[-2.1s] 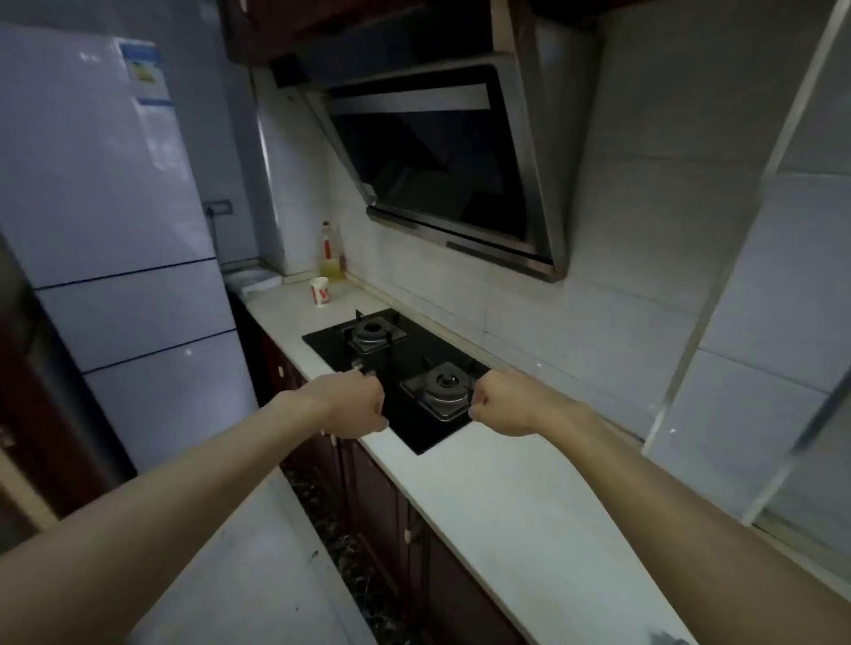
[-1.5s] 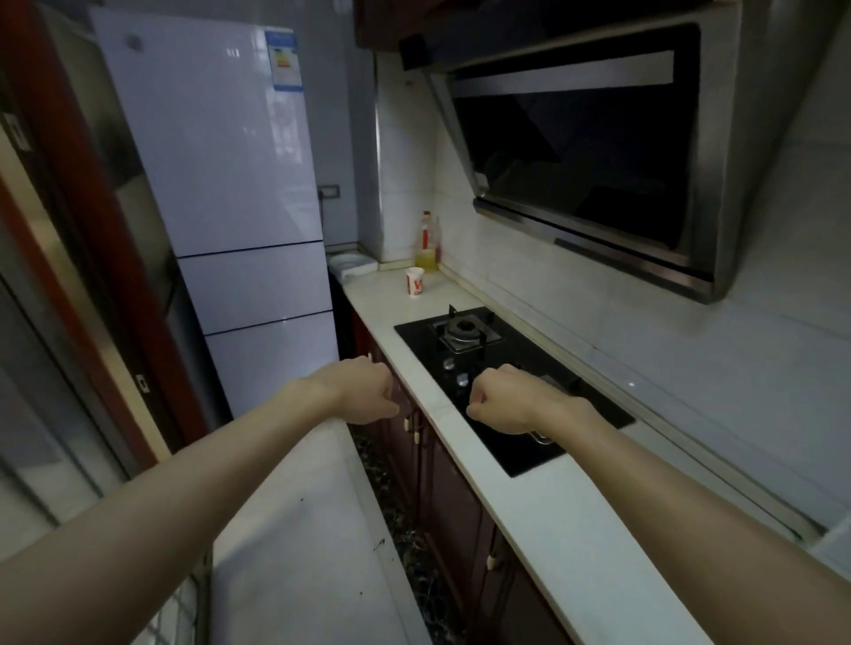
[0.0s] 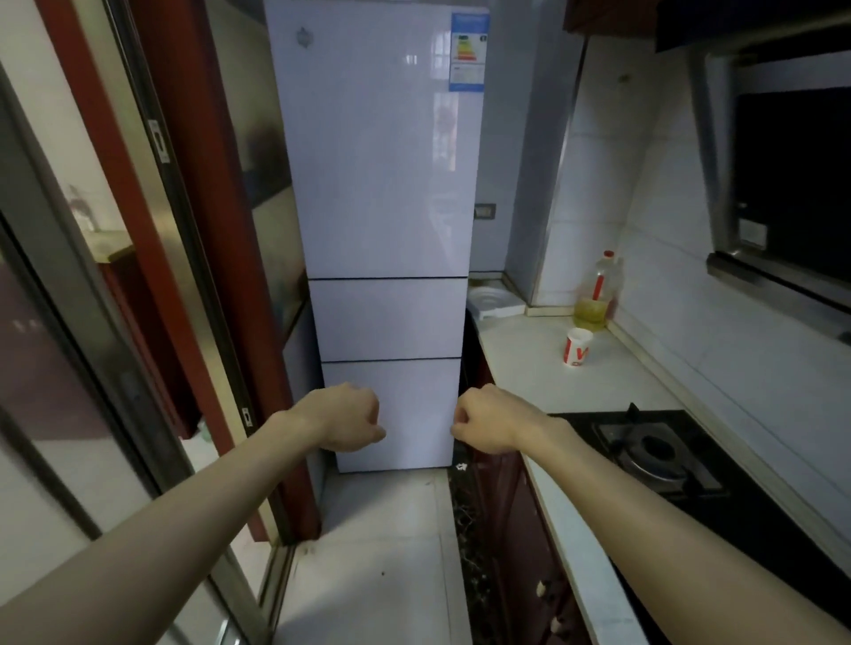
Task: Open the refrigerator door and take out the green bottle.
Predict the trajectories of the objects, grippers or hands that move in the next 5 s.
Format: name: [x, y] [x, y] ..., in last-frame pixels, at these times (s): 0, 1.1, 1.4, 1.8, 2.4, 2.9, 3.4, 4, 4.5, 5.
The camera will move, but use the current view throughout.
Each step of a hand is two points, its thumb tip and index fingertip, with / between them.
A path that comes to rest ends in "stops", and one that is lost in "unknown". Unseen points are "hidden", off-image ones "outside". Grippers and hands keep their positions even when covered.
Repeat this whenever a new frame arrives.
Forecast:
white upper refrigerator door: [383, 146] [383, 146] [383, 146] [383, 146] [383, 146] [346, 156] [357, 155] [357, 151] [351, 152] [350, 156]
left hand: [382, 427]/[360, 431] [334, 300]/[322, 306] [339, 270]/[329, 277] [327, 268]/[317, 274] [310, 271]/[301, 278] [310, 268]/[304, 263] [312, 253]/[304, 251] [309, 246]/[303, 240] [306, 259]/[304, 253] [306, 267]/[313, 261]
right hand: [457, 423]/[471, 435] [372, 295]/[382, 303] [376, 268]/[383, 274] [365, 264]/[370, 260] [320, 250]/[327, 254] [301, 222]/[300, 224] [308, 222]/[302, 213] [308, 225]/[300, 212] [304, 234]/[303, 223] [303, 245]/[303, 238]

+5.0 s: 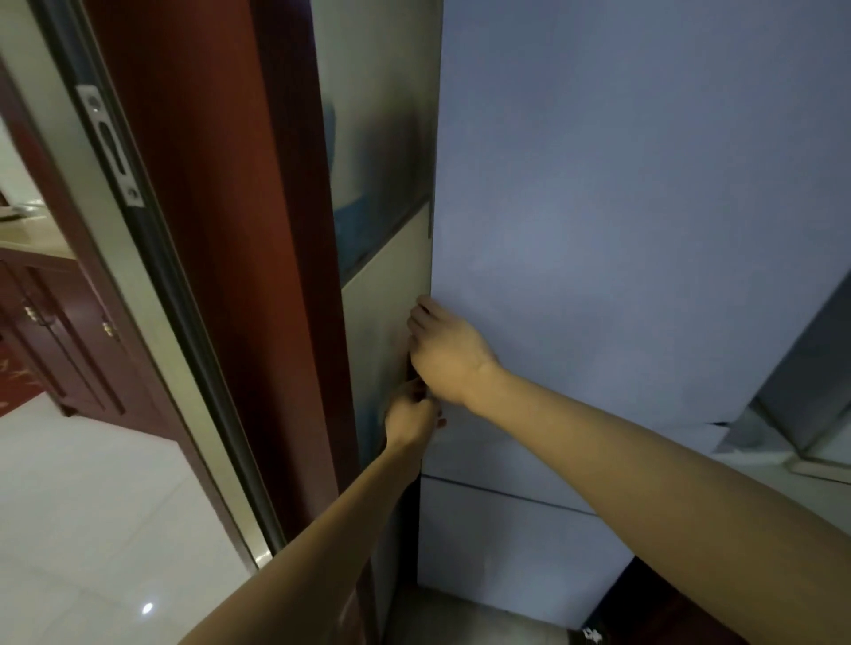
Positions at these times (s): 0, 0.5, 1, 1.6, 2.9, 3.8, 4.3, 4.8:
white upper refrigerator door: [625, 206] [701, 261] [773, 304] outside outside outside outside outside
large green drink bottle: hidden hidden hidden [727, 372] [727, 372] [743, 372] [753, 334] [661, 418]
green bottle cap: hidden hidden hidden [784, 308] [784, 308] [801, 304] [798, 231] [696, 312]
left hand: [430, 397]/[447, 391] [470, 509]/[474, 486] [532, 584]/[560, 585] [603, 589]/[631, 591] [734, 384]/[685, 352] [779, 409]/[721, 356] [786, 352]/[748, 311] [694, 420]/[638, 370]
right hand: [432, 361]/[434, 342] [475, 460]/[471, 424] [529, 537]/[553, 558] [645, 620]/[647, 599] [726, 477]/[751, 497] [719, 465]/[758, 492] [718, 466]/[754, 490] [723, 509]/[737, 515]

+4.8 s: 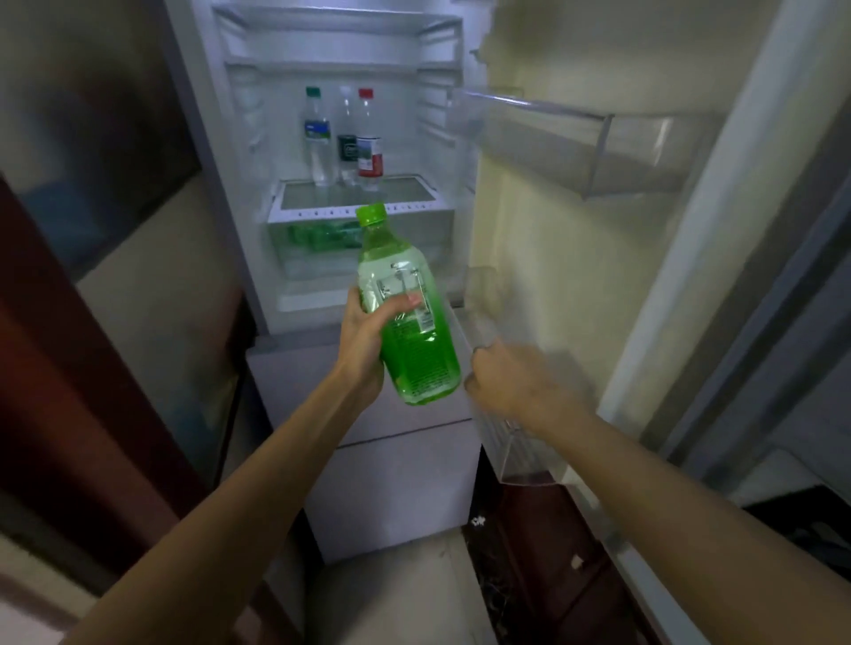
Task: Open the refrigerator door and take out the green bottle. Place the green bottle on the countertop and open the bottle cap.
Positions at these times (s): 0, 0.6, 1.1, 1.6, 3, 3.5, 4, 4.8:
white upper refrigerator door: [618, 246] [612, 262] [541, 257] [455, 232] [364, 206] [363, 208] [364, 197] [376, 194]
large green drink bottle: [407, 311] [445, 404] [346, 457] [263, 468] [222, 428] [235, 377] [235, 338] [261, 320]
green bottle cap: [371, 214] [458, 307] [293, 378] [176, 378] [149, 331] [179, 288] [180, 255] [222, 236]
left hand: [424, 304]/[396, 284] [461, 385]/[434, 356] [353, 420]/[349, 400] [275, 432]/[276, 406] [241, 397]/[197, 396] [247, 352]/[226, 356] [251, 317]/[235, 317] [282, 318]/[263, 302]
right hand: [471, 365]/[484, 366] [523, 441]/[510, 432] [455, 452]/[450, 438] [346, 445]/[355, 444] [240, 311]/[231, 313] [282, 263]/[226, 234] [285, 245]/[252, 222] [312, 277]/[296, 259]

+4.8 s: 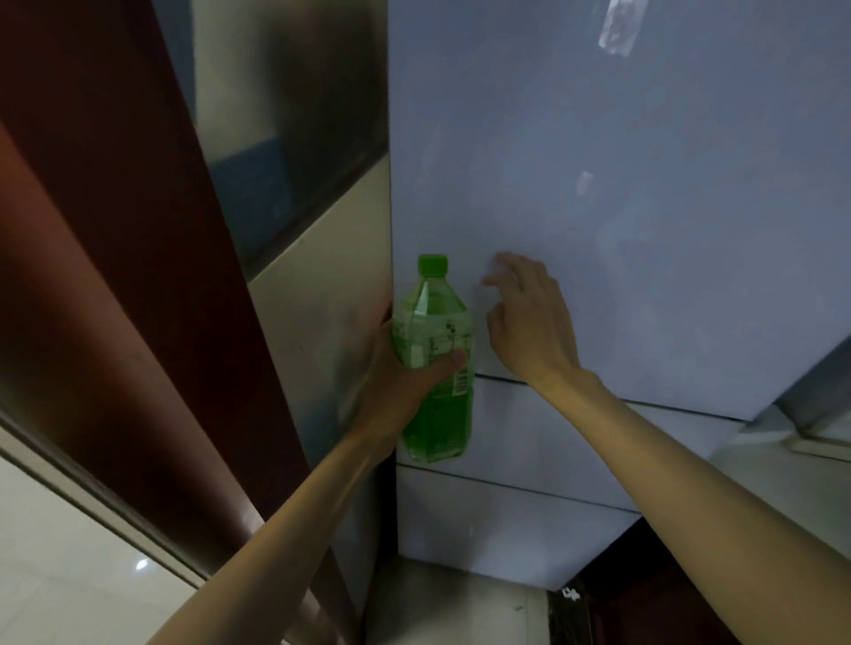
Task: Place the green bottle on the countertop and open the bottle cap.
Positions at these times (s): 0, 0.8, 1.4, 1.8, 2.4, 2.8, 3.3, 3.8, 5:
white upper refrigerator door: [605, 199] [745, 398] [745, 398] [745, 398] [745, 398] [745, 398] [745, 398] hidden hidden
large green drink bottle: [435, 366] [781, 507] outside outside outside outside outside outside hidden
green bottle cap: [432, 265] outside outside outside outside outside outside outside hidden
left hand: [457, 362]/[441, 336] [830, 549]/[761, 454] outside outside outside outside outside outside unknown
right hand: [506, 311]/[493, 281] [776, 467]/[767, 452] outside outside outside outside outside outside unknown

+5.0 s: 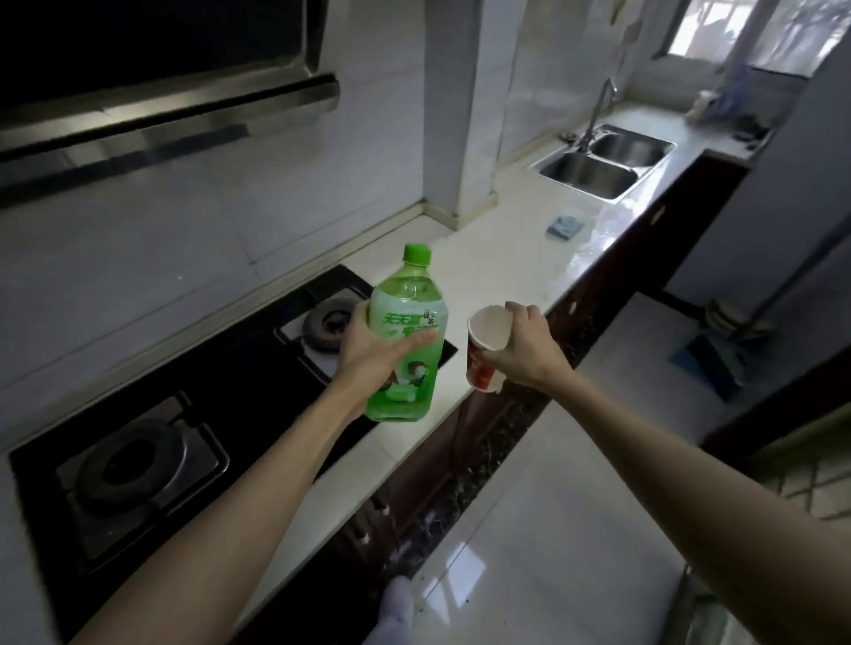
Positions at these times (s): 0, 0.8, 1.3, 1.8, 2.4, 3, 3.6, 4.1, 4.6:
large green drink bottle: [406, 340] [512, 260] [582, 234] [580, 193] [537, 193] [525, 190] [532, 186] [521, 181] [520, 165]
green bottle cap: [418, 253] [536, 197] [597, 172] [586, 130] [530, 147] [501, 156] [504, 156] [496, 149] [512, 124]
red and white paper cup: [488, 347] [564, 273] [634, 234] [642, 193] [573, 171] [543, 178] [536, 192] [546, 185] [546, 185]
left hand: [432, 336]/[393, 311] [539, 252]/[507, 240] [608, 226]/[572, 214] [604, 184]/[566, 177] [558, 182]/[518, 182] [545, 176]/[498, 189] [550, 174]/[509, 188] [540, 170]/[496, 181] [537, 166]/[507, 154]
right hand: [473, 350]/[509, 302] [551, 278]/[591, 248] [612, 244]/[643, 213] [613, 213]/[627, 180] [550, 197]/[554, 168] [521, 220]/[506, 194] [516, 241]/[495, 212] [523, 234]/[499, 211] [501, 101]/[520, 123]

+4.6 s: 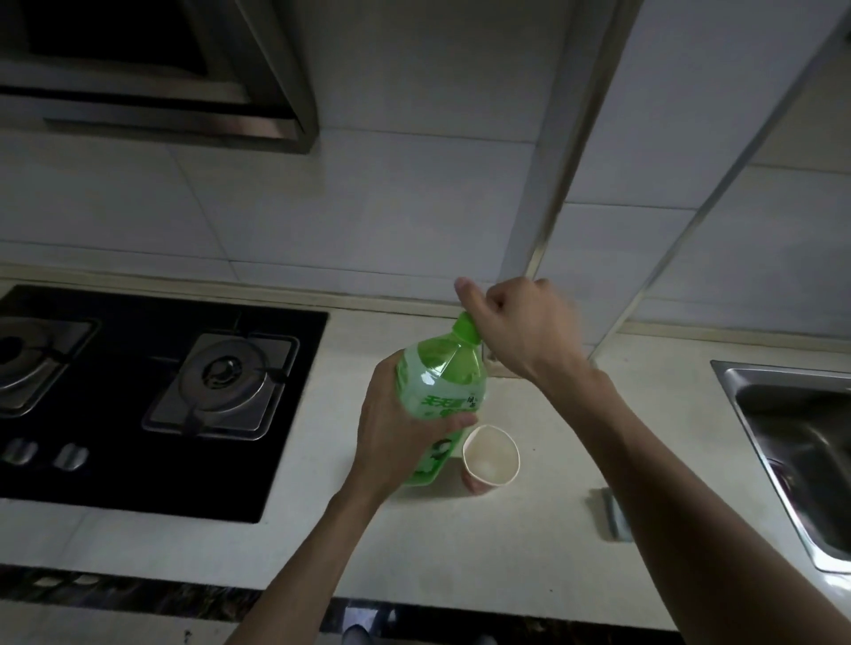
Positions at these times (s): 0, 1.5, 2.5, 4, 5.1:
large green drink bottle: [437, 399] [422, 400] [432, 400] [430, 400] [414, 466]
green bottle cap: [468, 326] [485, 289] hidden [494, 321] [504, 369]
left hand: [477, 425]/[430, 365] [461, 433]/[425, 336] [472, 427]/[432, 339] [467, 425]/[433, 338] [453, 488]/[426, 401]
right hand: [462, 275]/[503, 332] [463, 262]/[511, 301] [465, 280]/[507, 300] [476, 299]/[481, 295] [501, 386]/[482, 364]

